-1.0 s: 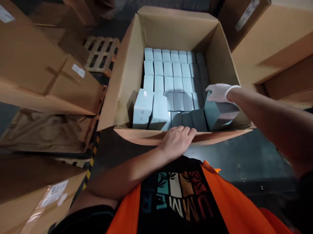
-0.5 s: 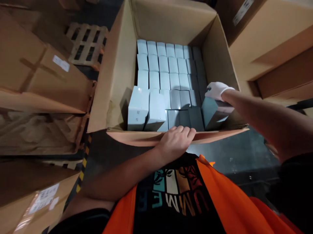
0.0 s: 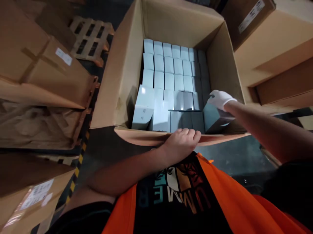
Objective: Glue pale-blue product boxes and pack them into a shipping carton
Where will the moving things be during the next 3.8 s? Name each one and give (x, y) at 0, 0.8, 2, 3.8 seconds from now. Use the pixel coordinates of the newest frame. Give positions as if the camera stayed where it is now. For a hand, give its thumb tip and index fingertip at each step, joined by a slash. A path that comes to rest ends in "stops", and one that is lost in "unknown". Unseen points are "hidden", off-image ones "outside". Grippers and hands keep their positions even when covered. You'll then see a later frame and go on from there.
pale-blue product box: (143, 107) (143, 107) (148, 115) (142, 114)
left hand: (190, 137)/(193, 136) (158, 131)/(159, 128) (146, 134)/(149, 129) (153, 123)/(152, 121)

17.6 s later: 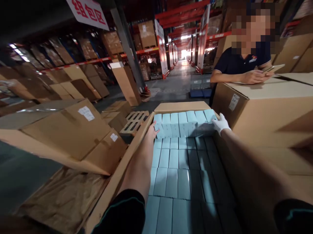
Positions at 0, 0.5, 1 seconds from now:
row of pale-blue product boxes: (189, 135) (185, 123) (183, 125)

